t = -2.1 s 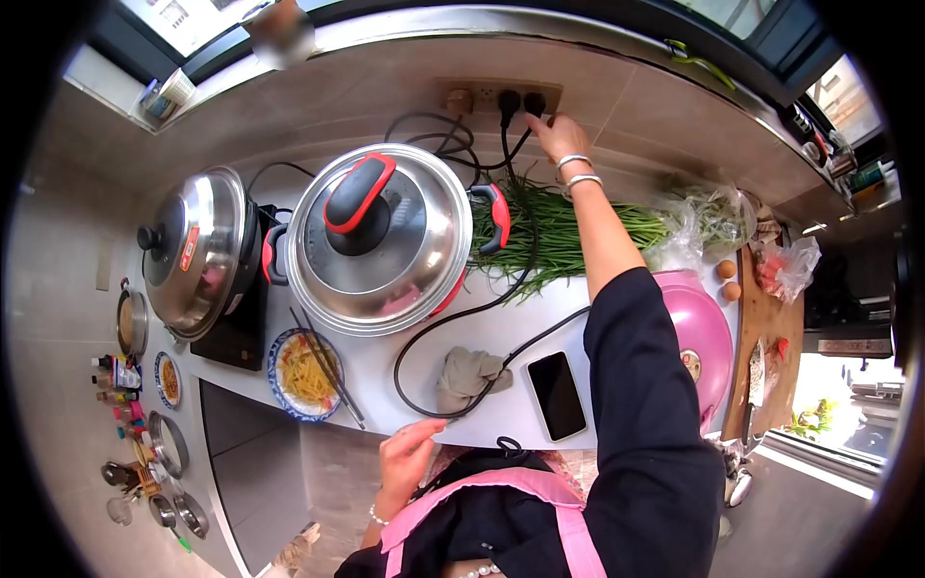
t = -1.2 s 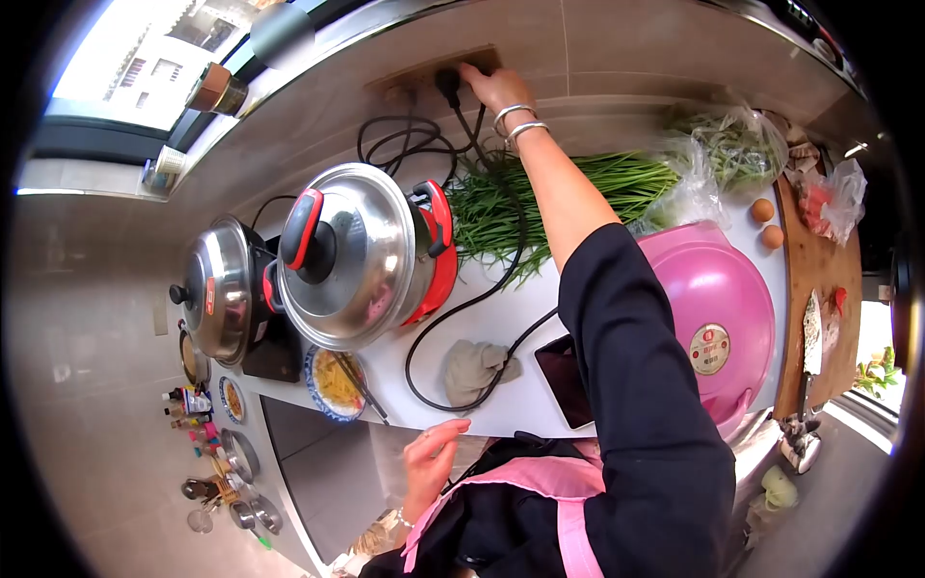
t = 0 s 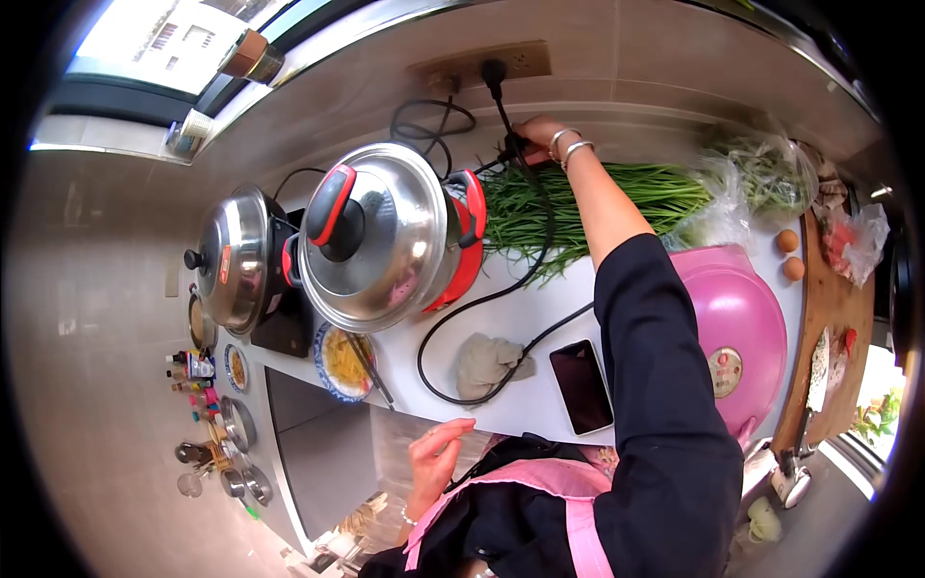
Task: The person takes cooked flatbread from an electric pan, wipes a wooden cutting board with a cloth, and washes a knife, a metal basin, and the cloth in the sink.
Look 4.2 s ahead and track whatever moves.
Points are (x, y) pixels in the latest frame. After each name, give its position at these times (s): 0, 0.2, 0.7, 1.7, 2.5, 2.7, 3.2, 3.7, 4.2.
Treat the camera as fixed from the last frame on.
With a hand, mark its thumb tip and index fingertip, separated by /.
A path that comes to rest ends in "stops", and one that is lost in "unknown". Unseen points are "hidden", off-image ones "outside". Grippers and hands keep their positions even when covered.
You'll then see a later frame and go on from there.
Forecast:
black power cord of the electric pot: (441, 147) (444, 139) (437, 122) stops
pink electric pan lid: (726, 340) (726, 340) (726, 340) (738, 388) (741, 250) (745, 258) (746, 262) (754, 271) (756, 271)
cooked flatbread: hidden hidden hidden hidden (712, 380) (709, 368) (704, 374) (711, 409) (720, 312)
left hand: (458, 440)/(465, 431) (463, 448)/(473, 439) (495, 459)/(508, 458) (712, 454)/(732, 451) (838, 297)/(833, 260) (835, 306)/(835, 273) (812, 310)/(823, 285) (821, 321)/(831, 301) (823, 323)/(834, 301)
right hand: (508, 121)/(509, 139) (519, 148)/(519, 156) (686, 419)/(688, 397) (774, 396)/(768, 392) (704, 371)/(697, 360) (676, 391)/(666, 385) (672, 403)/(650, 400) (690, 432)/(680, 427) (694, 357)/(687, 344)

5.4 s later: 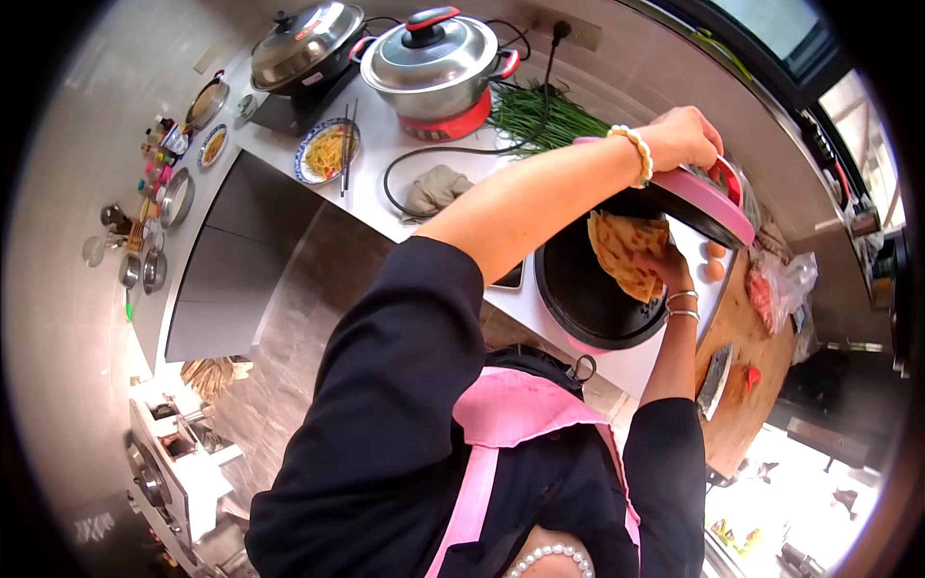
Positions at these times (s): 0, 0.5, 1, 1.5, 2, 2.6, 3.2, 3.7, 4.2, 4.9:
black power cord of the electric pot: (509, 36) (509, 36) (509, 36) (509, 36) (509, 36) (509, 36) (509, 36) (509, 36) (509, 36) (484, 57)
pink electric pan lid: (691, 199) (654, 220) (612, 260) (606, 258) (634, 253) stops
cooked flatbread: (627, 251) (647, 330) (706, 378) (689, 306) (699, 311) stops
left hand: (701, 155)/(710, 158) (690, 205)/(702, 203) (611, 312)/(628, 313) (590, 322)/(605, 323) (500, 330)/(509, 325) (274, 267)/(274, 248) (288, 143)/(297, 139) (313, 120)/(322, 117) (350, 62)/(353, 57) (332, 80)/(332, 75)
right hand: (635, 256)/(644, 224) (666, 344)/(666, 319) (712, 395)/(710, 381) (694, 310)/(699, 309) (716, 342)/(705, 351) (411, 191)/(412, 172) (558, 71)/(561, 69) (542, 42)/(540, 45) (506, 40)/(500, 51) (487, 66)/(489, 67)

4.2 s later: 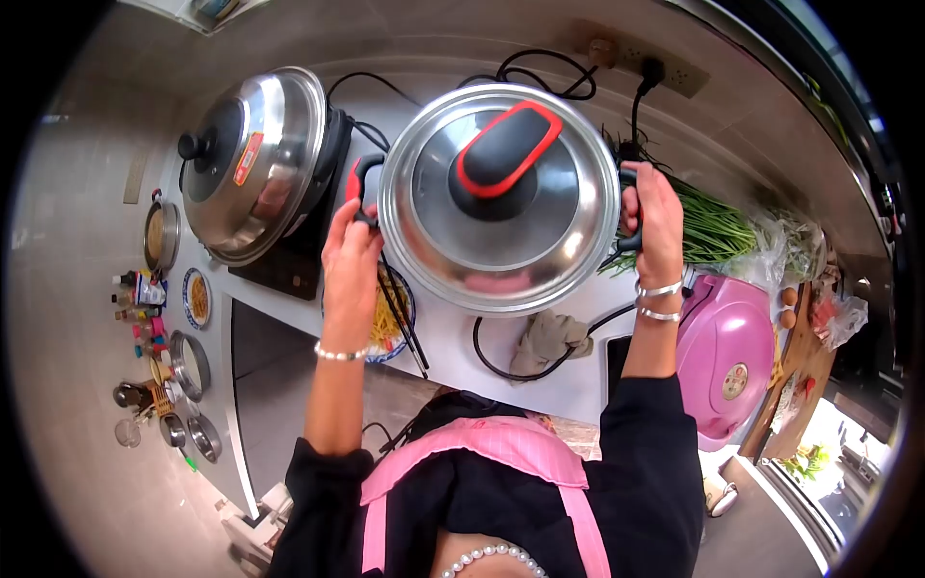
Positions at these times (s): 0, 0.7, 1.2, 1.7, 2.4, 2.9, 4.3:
black power cord of the electric pot: (542, 72) (530, 110) (513, 115) (510, 115) (505, 124) (508, 120) (475, 128)
black cooktop cord with tan plug: (369, 77) (369, 77) (369, 77) (369, 77) (377, 70) (364, 38) (388, 36)
left hand: (366, 222)/(361, 200) (343, 248)/(337, 235) (347, 257)/(349, 236) (350, 214)/(354, 193) (383, 141)/(397, 128) (347, 51)/(353, 43) (464, 86)/(471, 81)
right hand: (646, 166)/(625, 171) (568, 153)/(565, 147) (491, 129)/(480, 126) (494, 119)/(484, 118) (512, 146)/(506, 155) (510, 149)/(497, 143) (504, 144)/(496, 110)

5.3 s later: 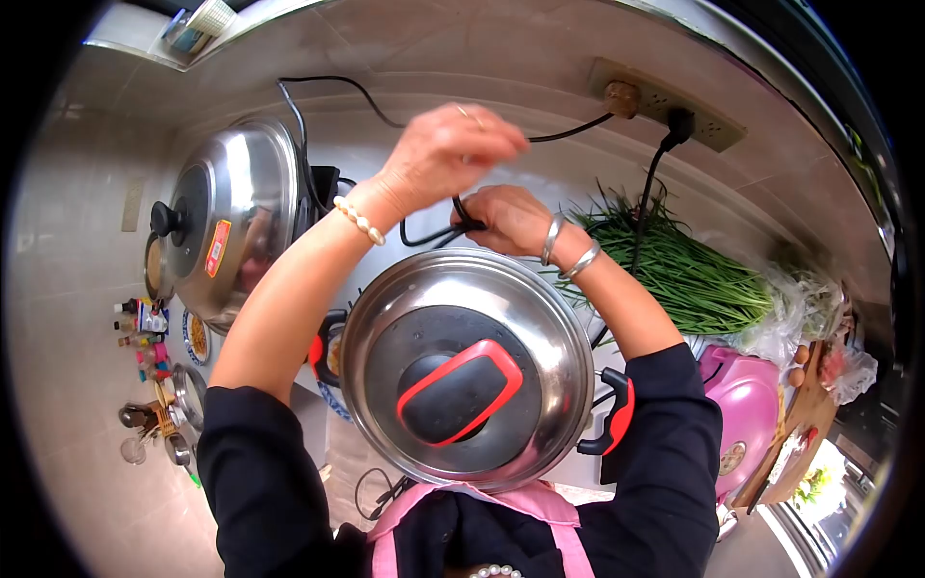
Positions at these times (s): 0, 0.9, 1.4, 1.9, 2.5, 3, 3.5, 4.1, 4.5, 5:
steel electric pot with red base and handles: (467, 368) (467, 368) (467, 368) (467, 368) (467, 368) (467, 368) (483, 383) stops
black power cord of the electric pot: (460, 220) (504, 220) (501, 208) (494, 182) (578, 143) outside (451, 429) (449, 442) (479, 378) (479, 378)
black cooktop cord with tan plug: (361, 94) (361, 94) (361, 94) (392, 122) (361, 138) stops
left hand: (488, 154)/(505, 153) (472, 230)/(463, 220) (467, 226)/(465, 216) (474, 222)/(479, 200) (606, 130)/(613, 134) unknown
right hand: (474, 234)/(467, 226) (546, 220)/(540, 198) (551, 213)/(548, 198) (549, 167)/(551, 154) (656, 74)/(647, 66) unknown

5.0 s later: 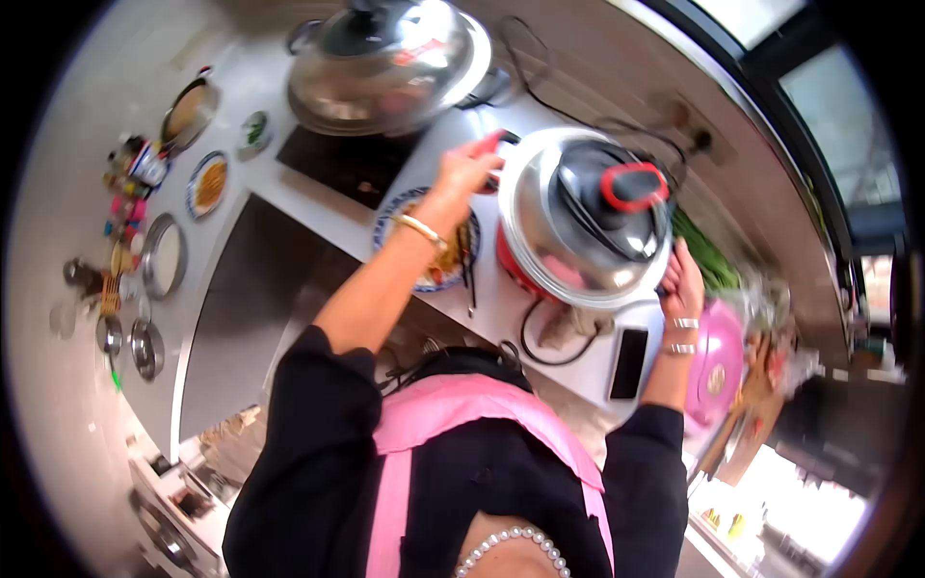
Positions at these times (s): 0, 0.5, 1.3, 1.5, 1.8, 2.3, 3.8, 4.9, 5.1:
steel electric pot with red base and handles: (582, 220) (618, 258) (200, 380) (158, 328) (124, 167) (188, 31) (220, 57) stops
left hand: (503, 160)/(502, 139) (488, 191)/(490, 174) (135, 439)/(137, 411) (111, 399)/(115, 372) (78, 240)/(88, 223) (139, 60)/(143, 55) (158, 65)/(159, 62) (288, 384)/(300, 395) (331, 412)/(343, 424)
right hand: (681, 239)/(681, 253) (767, 271)/(765, 295) (292, 208)/(289, 203) (203, 155)/(211, 154) (183, 33)/(187, 39) outside (165, 58)/(165, 58) (400, 441)/(387, 445) (383, 462)/(368, 459)

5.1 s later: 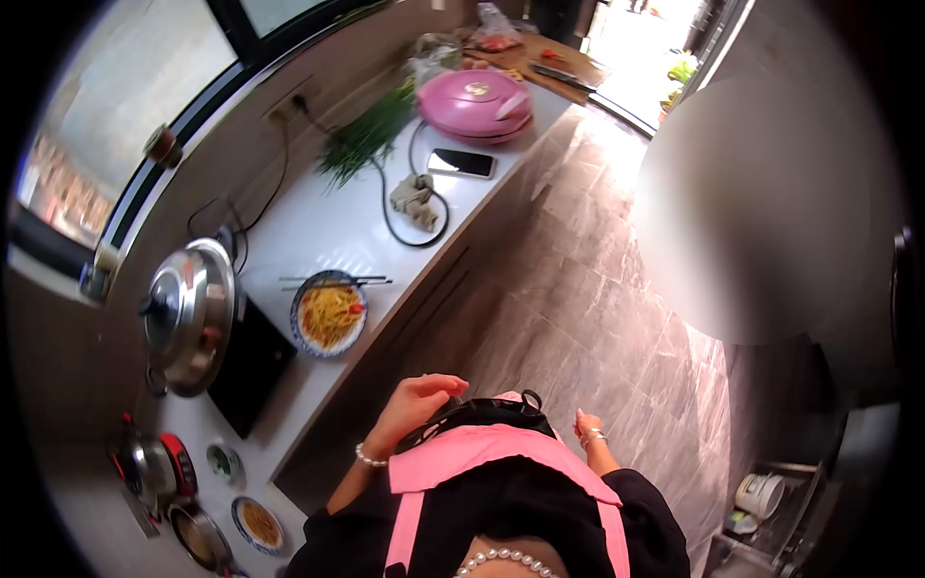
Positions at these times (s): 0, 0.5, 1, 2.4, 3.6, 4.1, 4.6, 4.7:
left hand: (447, 396)/(462, 388) (606, 300)/(615, 300) (702, 227)/(706, 234) (570, 86)/(564, 84) (574, 65)/(574, 66) stops
right hand: (577, 409)/(573, 425) (610, 412)/(607, 411) (673, 353)/(671, 352) (585, 83)/(583, 76) (589, 53)/(584, 52) (558, 47)/(551, 38) (550, 53)/(545, 46) (550, 53)/(545, 47)

